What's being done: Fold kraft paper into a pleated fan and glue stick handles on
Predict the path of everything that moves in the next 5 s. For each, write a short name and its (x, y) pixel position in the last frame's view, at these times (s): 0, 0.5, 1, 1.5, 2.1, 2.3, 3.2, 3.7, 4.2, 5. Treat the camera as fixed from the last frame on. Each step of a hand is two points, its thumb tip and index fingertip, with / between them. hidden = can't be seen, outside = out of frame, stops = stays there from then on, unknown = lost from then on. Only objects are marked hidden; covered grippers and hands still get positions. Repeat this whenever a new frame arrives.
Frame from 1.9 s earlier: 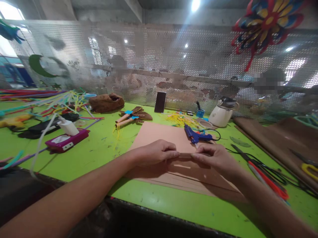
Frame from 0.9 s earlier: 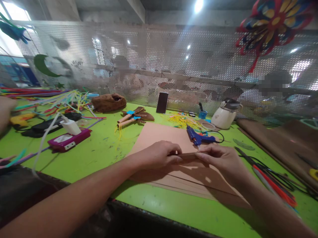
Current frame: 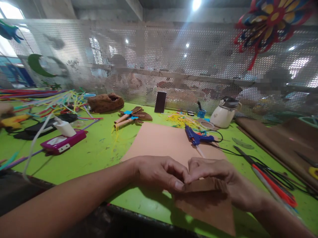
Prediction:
pleated brown kraft paper: (206, 198) (199, 178) (186, 163) (181, 165) (181, 168) (181, 167) (183, 170) (182, 168) (183, 161) (184, 165)
left hand: (186, 192)/(186, 191) (185, 163)/(188, 167) (186, 162)/(186, 159) (178, 163)/(178, 163) (181, 165)/(179, 166) (179, 164)/(179, 166) (177, 170)/(179, 172) (174, 157)/(183, 159) (183, 160)/(178, 173) (185, 167)/(183, 170)
right hand: (197, 192)/(187, 190) (200, 183)/(195, 180) (184, 166)/(189, 170) (186, 166)/(185, 168) (186, 166)/(187, 171) (188, 167)/(191, 172) (195, 173)/(194, 178) (192, 171)/(193, 176) (193, 166)/(189, 169) (189, 167)/(188, 173)

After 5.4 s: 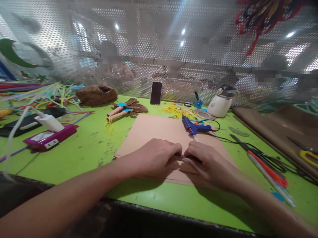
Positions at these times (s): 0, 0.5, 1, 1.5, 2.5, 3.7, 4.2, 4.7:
pleated brown kraft paper: (182, 157) (182, 152) (181, 151) (194, 145) (178, 156) stops
left hand: (178, 160)/(176, 160) (172, 157)/(172, 157) (170, 151)/(165, 153) (178, 146)/(172, 154) (180, 157)/(178, 159) (174, 156)/(171, 163) (172, 158)/(171, 164) (178, 156)/(173, 160)
right hand: (186, 159)/(189, 164) (189, 154)/(196, 161) (193, 153)/(196, 158) (197, 155)/(190, 141) (179, 157)/(182, 166) (188, 160)/(190, 166) (192, 162)/(191, 167) (185, 159)/(188, 164)

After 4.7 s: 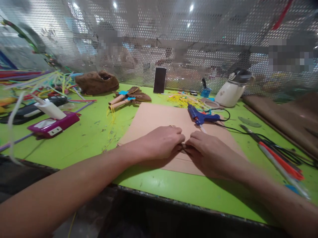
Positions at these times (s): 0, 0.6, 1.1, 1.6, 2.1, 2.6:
pleated brown kraft paper: (183, 146) (184, 147) (185, 148) (187, 149) (191, 133) (182, 157)
left hand: (182, 146)/(177, 149) (178, 148)/(176, 151) (178, 150)/(175, 153) (174, 147)/(171, 152) (177, 141)/(177, 143) unknown
right hand: (190, 149)/(192, 154) (193, 153)/(191, 155) (194, 152)/(192, 156) (205, 144)/(197, 145) (204, 123)/(201, 116) (194, 141)/(185, 126)

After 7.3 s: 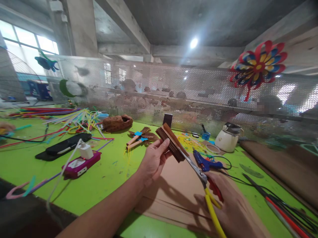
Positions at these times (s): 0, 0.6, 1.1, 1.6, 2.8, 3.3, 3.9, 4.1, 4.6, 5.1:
pleated brown kraft paper: (171, 142) (171, 142) (171, 142) (171, 142) (176, 148) (179, 151) (181, 152) (181, 153) (181, 153) (188, 162)
left hand: (170, 141)/(172, 139) (169, 141)/(172, 138) (169, 141)/(173, 138) (170, 141)/(173, 140) (175, 145)/(178, 142) (178, 148)/(181, 145) (179, 149)/(182, 147) (180, 149)/(183, 146) (179, 150)/(184, 147) (186, 158)/(192, 155)

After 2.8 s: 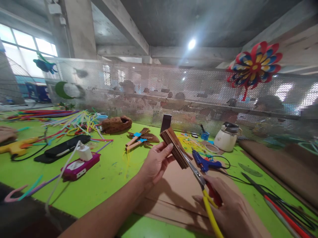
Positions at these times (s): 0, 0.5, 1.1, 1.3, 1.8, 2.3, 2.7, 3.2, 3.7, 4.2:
pleated brown kraft paper: (175, 148) (178, 151) (180, 153) (179, 153) (180, 153) (187, 162) (187, 162) (188, 164) (187, 164) (185, 164)
scissors with yellow and red handles: (203, 183) (203, 182) (203, 183) (203, 183) (204, 183) (203, 182) (203, 182) (204, 182) (205, 184) (224, 178)
left hand: (173, 146)/(176, 142) (177, 148)/(180, 146) (178, 150)/(181, 147) (178, 150)/(181, 146) (178, 151)/(182, 148) (184, 158)/(190, 155) (184, 159)/(190, 156) (184, 159)/(191, 156) (185, 160)/(190, 156) (183, 158)/(188, 159)
right hand: (198, 194)/(202, 183) (198, 193)/(202, 179) (198, 193)/(201, 180) (199, 193)/(200, 181) (200, 193)/(202, 181) (198, 192)/(199, 179) (197, 192)/(198, 179) (199, 191)/(200, 179) (199, 193)/(199, 181) (220, 182)/(220, 174)

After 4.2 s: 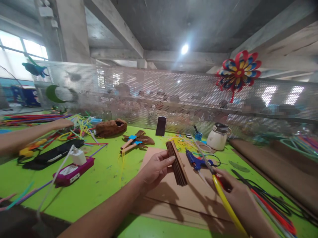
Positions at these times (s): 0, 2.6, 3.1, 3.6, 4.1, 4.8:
pleated brown kraft paper: (177, 163) (175, 177) (177, 171) (178, 168) (181, 175) (185, 181)
scissors with yellow and red handles: (213, 175) hidden (308, 192) stops
left hand: (175, 157)/(180, 158) (183, 177)/(181, 175) (184, 175)/(182, 171) (184, 171)/(187, 171) (186, 173)/(188, 176) (186, 174)/(193, 192)

